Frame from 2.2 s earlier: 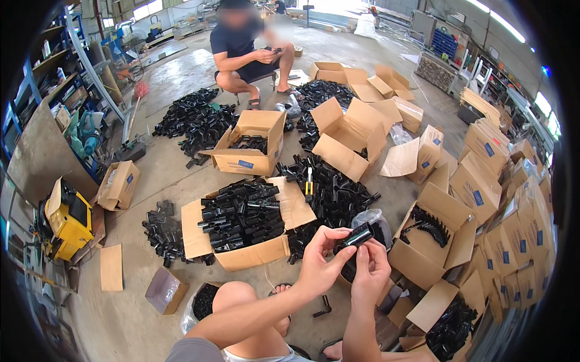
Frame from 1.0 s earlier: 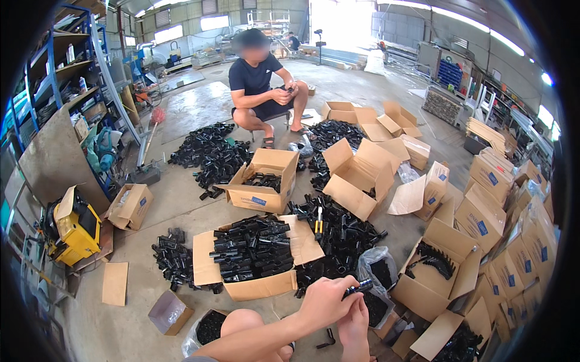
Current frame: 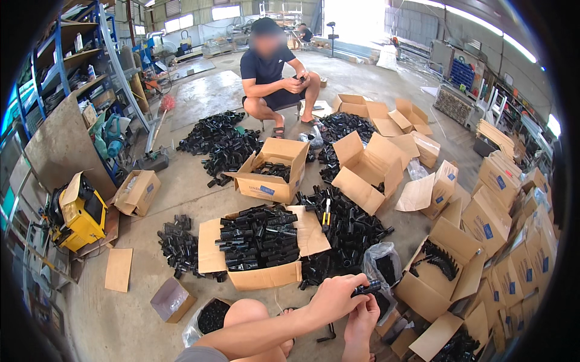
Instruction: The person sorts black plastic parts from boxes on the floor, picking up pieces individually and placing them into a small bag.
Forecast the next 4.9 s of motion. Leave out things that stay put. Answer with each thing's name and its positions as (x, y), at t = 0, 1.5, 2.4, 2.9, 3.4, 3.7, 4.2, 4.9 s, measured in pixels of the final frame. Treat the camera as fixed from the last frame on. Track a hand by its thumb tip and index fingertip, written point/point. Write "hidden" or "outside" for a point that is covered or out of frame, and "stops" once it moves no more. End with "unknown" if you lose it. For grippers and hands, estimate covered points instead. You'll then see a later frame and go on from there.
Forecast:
assembled black pipe joint: (366, 289) (458, 340) hidden hidden hidden hidden hidden hidden
black L-shaped clamp half: (329, 335) (329, 335) (329, 335) (329, 335) (333, 330) (332, 330) (335, 330) (340, 327)
left hand: (366, 294)/(365, 284) (380, 308)/(386, 287) (299, 320)/(303, 309) (353, 296)/(351, 291) (332, 342)/(325, 335) (333, 340)/(326, 337) (337, 339)/(332, 337) (341, 336)/(336, 331)
right hand: (361, 295)/(362, 294) (441, 349)/(444, 342) outside (498, 347)/(497, 335) (438, 298)/(444, 286) (441, 281)/(444, 279) (450, 265)/(463, 272) (450, 273)/(458, 273)

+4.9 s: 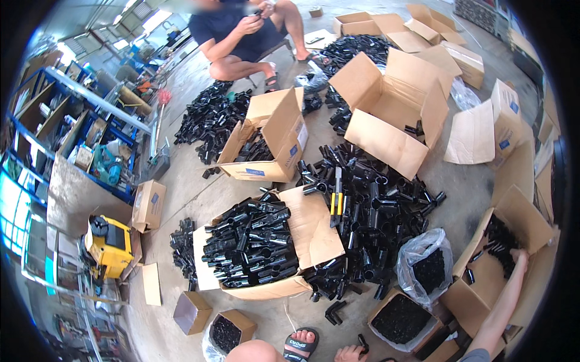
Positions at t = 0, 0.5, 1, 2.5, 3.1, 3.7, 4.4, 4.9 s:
black L-shaped clamp half: (362, 344) (365, 337) (336, 323) (304, 280) (311, 275) (304, 277) (290, 279) (300, 276)
stack of black clamp halves: (507, 259) (514, 267) (470, 325) (350, 349) stops
stack of black clamp halves: (495, 235) (495, 235) (495, 235) (489, 241) (486, 240) (483, 240) (472, 242) (482, 245)
left hand: (363, 353)/(359, 346) (364, 351)/(364, 347) (337, 338)/(334, 338) (308, 311)/(297, 305) (318, 297)/(307, 293) (312, 311)/(304, 309) (306, 309)/(299, 308) (306, 311)/(297, 309)
right hand: (510, 254)/(519, 252) (521, 254)/(516, 256) (477, 319)/(471, 311) (488, 223)/(495, 225) (481, 241)/(491, 233) (481, 243)/(487, 241) (476, 242)/(481, 247) (482, 241)/(489, 247)

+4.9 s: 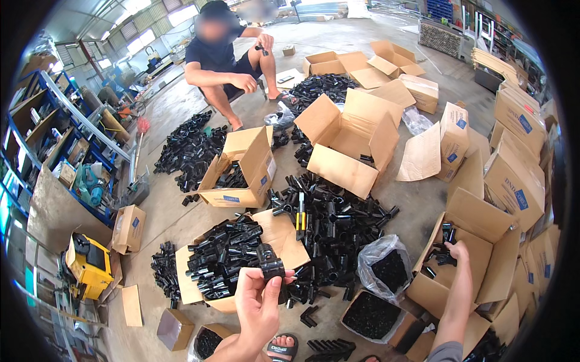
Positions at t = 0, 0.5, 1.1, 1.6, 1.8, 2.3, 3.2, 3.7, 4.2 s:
black L-shaped clamp half: (271, 266) (272, 264) (270, 270) (221, 293) (210, 293) (208, 297) (256, 288) (253, 307) (250, 296)
stack of black clamp halves: (444, 247) (452, 248) (478, 261) (402, 341) (355, 359) hidden hidden hidden hidden
black L-shaped clamp half: (428, 271) (428, 271) (428, 271) (428, 271) (428, 271) (428, 271) (433, 257) hidden hidden
left hand: (275, 279)/(268, 277) (279, 276)/(274, 274) (272, 283)/(263, 282) (221, 291)/(219, 290) (210, 291)/(209, 290) (209, 302)/(207, 299) (257, 289)/(253, 285) (274, 316)/(258, 306) (245, 295)/(247, 288)
right hand: (443, 243)/(452, 248) (455, 243)/(455, 242) (479, 252)/(473, 249) (404, 333)/(401, 325) (350, 355)/(355, 351) (335, 351)/(350, 344) (432, 260)/(432, 257) (326, 353)/(324, 348) (325, 325)/(326, 320)

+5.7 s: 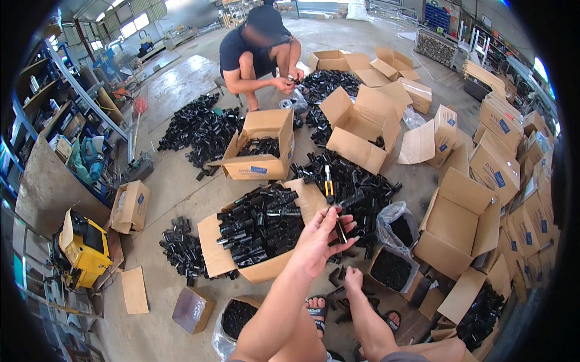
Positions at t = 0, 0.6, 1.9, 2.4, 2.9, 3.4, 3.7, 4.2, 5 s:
black L-shaped clamp half: (338, 226) (384, 222) (388, 245) (392, 247) (395, 245) (385, 236) (383, 231) (382, 228) (375, 219)
black L-shaped clamp half: hidden (405, 241) (405, 246) (410, 246) (409, 246) (399, 234) (397, 229) (396, 227) (387, 220)
left hand: (333, 210)/(341, 210) (377, 236)/(375, 222) (383, 260)/(384, 233) (391, 267)/(392, 242) (391, 274)/(392, 250) (384, 257)/(384, 241) (381, 252)/(380, 234) (379, 247)/(375, 232) (374, 240)/(371, 222)
right hand: (348, 267)/(348, 269) (396, 244)/(397, 235) (405, 254)/(409, 236) (414, 251)/(412, 240) (413, 250)/(411, 241) (390, 269)/(397, 262) (390, 271)/(396, 269) (391, 271)/(394, 270) (397, 228)/(401, 224)

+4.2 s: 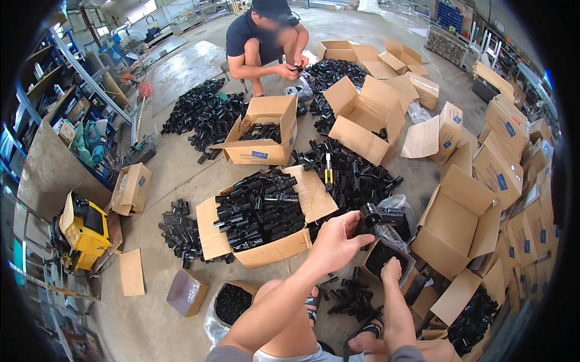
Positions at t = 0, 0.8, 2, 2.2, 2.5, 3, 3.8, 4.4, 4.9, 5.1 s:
black L-shaped clamp half: (376, 217) (369, 208) (366, 219) (362, 223) (368, 226) (372, 228) (374, 227) (383, 228) (387, 242) (372, 232)
black L-shaped clamp half: (391, 217) (382, 209) (375, 218) (371, 221) (375, 224) (379, 226) (381, 225) (394, 225) (393, 236) (377, 224)
left hand: (371, 237)/(368, 221) (367, 229)/(365, 211) (364, 238)/(364, 220) (363, 242)/(361, 223) (363, 242)/(362, 220) (364, 244)/(365, 222) (365, 244)/(369, 221) (383, 252)/(387, 217) (381, 231)/(385, 222) (369, 225)/(369, 215)
right hand: (386, 264)/(389, 263) (394, 220)/(398, 217) (394, 214)/(398, 208) (390, 219)/(393, 213) (392, 224)/(394, 218) (397, 223)/(398, 220) (398, 224)/(397, 220) (395, 235)/(403, 209) (415, 224)/(419, 218) (385, 266)/(391, 264)

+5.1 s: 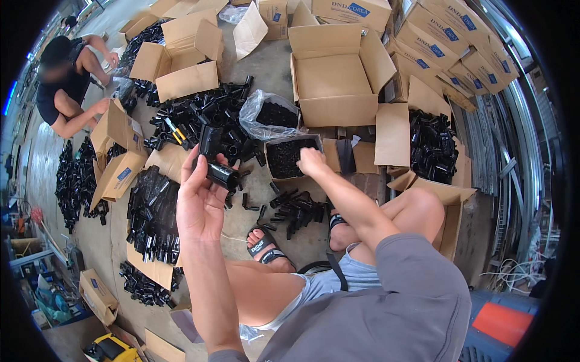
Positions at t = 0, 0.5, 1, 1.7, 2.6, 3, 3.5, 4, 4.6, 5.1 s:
black L-shaped clamp half: (214, 160) (217, 165) (223, 170) (209, 157) (196, 149) (198, 148) (206, 145) (208, 146) (199, 146) (216, 164)
black L-shaped clamp half: (212, 148) (215, 153) (222, 160) (206, 144) (198, 139) (201, 137) (211, 134) (212, 135) (203, 136) (230, 152)
left hand: (200, 159)/(200, 147) (202, 164)/(201, 153) (213, 167)/(211, 155) (201, 159)/(190, 148) (197, 161)/(180, 147) (201, 159)/(185, 145) (210, 159)/(192, 142) (212, 159)/(195, 142) (204, 160)/(186, 145) (235, 169)/(204, 141)
right hand: (297, 161)/(302, 155) (302, 157)/(304, 156) (299, 158)/(301, 156) (236, 152)/(230, 145) (208, 153)/(207, 145) (212, 150)/(212, 149) (221, 151)/(220, 149) (226, 150)/(226, 144) (222, 154)/(219, 146) (239, 155)/(233, 129)

